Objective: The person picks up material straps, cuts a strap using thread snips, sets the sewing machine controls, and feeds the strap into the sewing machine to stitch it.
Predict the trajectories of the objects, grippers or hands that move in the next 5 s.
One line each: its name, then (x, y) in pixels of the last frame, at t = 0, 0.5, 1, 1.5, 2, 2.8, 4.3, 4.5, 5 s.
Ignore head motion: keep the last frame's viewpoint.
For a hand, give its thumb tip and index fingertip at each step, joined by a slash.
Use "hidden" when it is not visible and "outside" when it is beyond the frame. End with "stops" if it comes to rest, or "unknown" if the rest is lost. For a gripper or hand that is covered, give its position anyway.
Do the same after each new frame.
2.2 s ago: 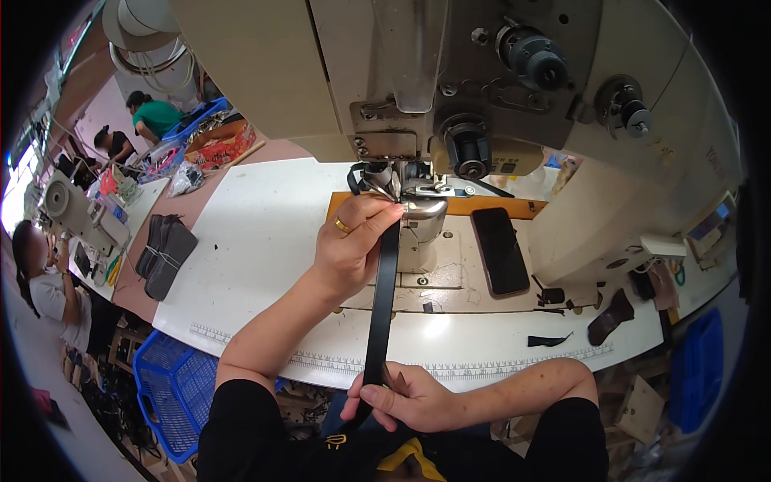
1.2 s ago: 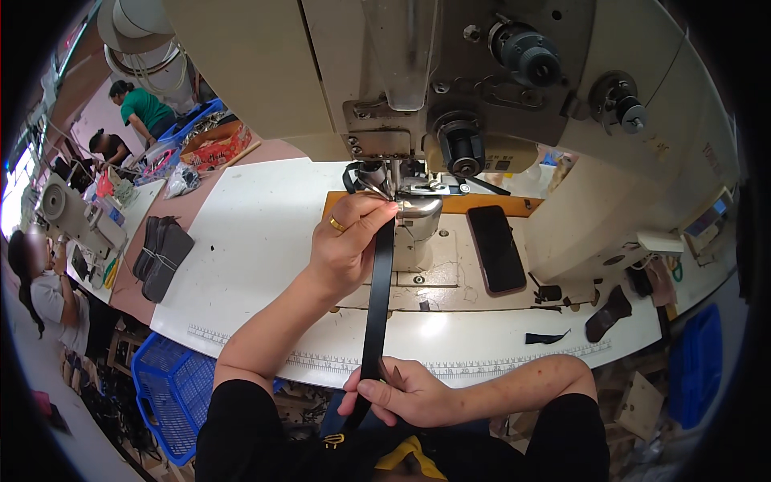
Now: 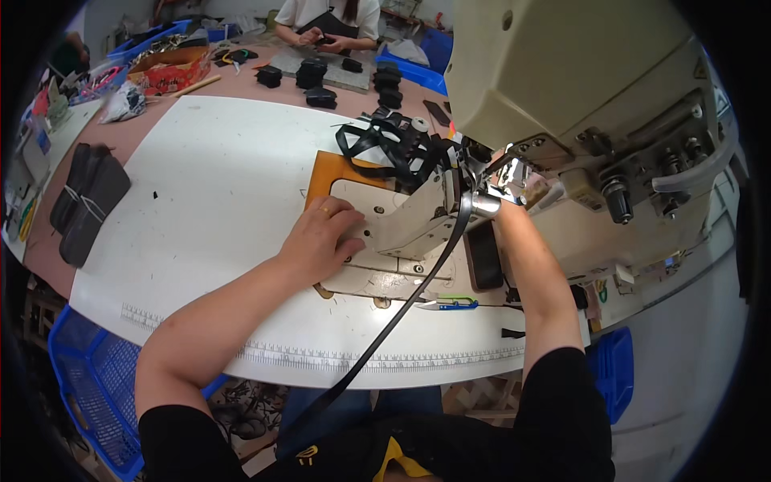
dark thread spool: (416, 133) (416, 133) (416, 133) (416, 133) (422, 178) (435, 369) (139, 414) (146, 434) (171, 376)
left hand: (356, 241)/(358, 217) (349, 246)/(350, 232) (348, 245)/(351, 233) (352, 243)/(355, 231) (350, 237)/(350, 226) (417, 372)/(419, 302) (147, 384)/(181, 333) (175, 399)/(187, 339) (262, 343)/(209, 313)
right hand: (484, 170)/(492, 160) (492, 193)/(499, 190) (489, 181)/(496, 180) (430, 132)/(433, 135) (438, 143)/(447, 134) (438, 362)/(445, 269) (291, 377)/(268, 375) (304, 355)/(283, 352) (343, 433)/(323, 440)

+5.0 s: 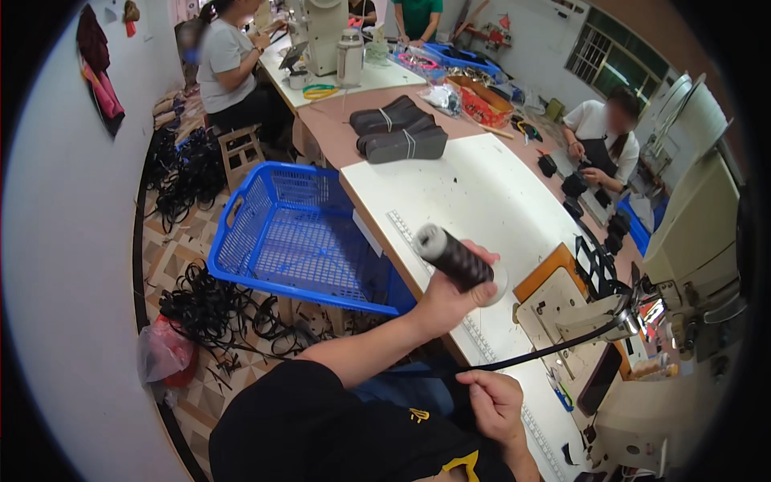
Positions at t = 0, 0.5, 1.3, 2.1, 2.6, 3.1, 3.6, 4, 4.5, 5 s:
long black strap: (530, 357) (530, 357) (530, 357) (530, 357) (530, 357) (530, 357) (530, 357) (572, 352) (582, 352) (575, 351)
dark thread spool: (458, 260) (464, 305) (337, 163) hidden hidden hidden hidden hidden hidden hidden
tied bundle of grey pieces: (405, 146) (405, 146) (405, 146) (410, 148) (413, 69) (386, 92) (400, 102) stops
left hand: (499, 297)/(489, 261) (459, 334)/(490, 312) (334, 173)/(331, 174) (404, 159)/(392, 134) (393, 88)/(384, 63) (379, 97)/(361, 79) (479, 121)/(474, 107) (588, 319)/(608, 318) (598, 329)/(611, 327) (600, 324)/(611, 323)
right hand: (473, 386)/(463, 376) (495, 346)/(494, 346) (459, 277)/(468, 248) (404, 298)/(405, 258) (406, 298)/(405, 260) (404, 296)/(404, 259) (406, 289)/(413, 260) (529, 395)/(538, 374) (576, 355)/(562, 350) (558, 371)/(542, 365)

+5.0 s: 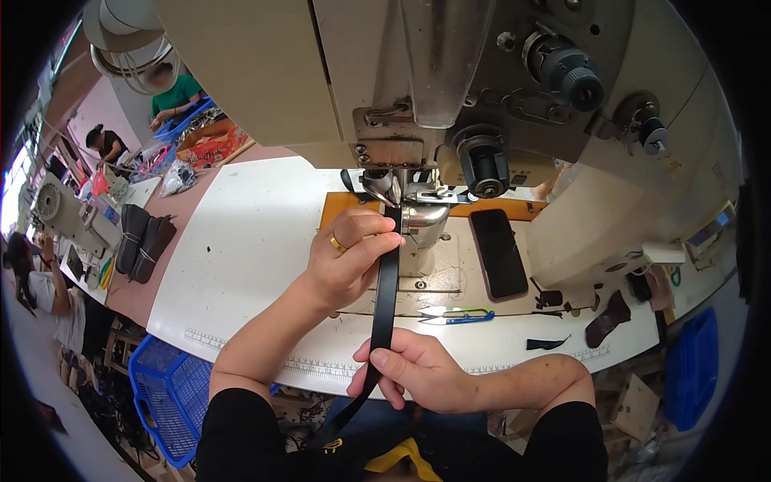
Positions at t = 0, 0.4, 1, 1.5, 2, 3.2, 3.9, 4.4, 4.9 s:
long black strap: (384, 307) (388, 307) (388, 307) (386, 307) (386, 307) (401, 314) (385, 318) stops
right hand: (375, 352)/(356, 358) (379, 355)/(359, 362) (378, 366)/(357, 377) (376, 378)/(353, 383) (375, 387)/(352, 394) (379, 402)/(356, 406) (370, 423)/(350, 428) (368, 437)/(349, 440) (368, 433)/(346, 430)

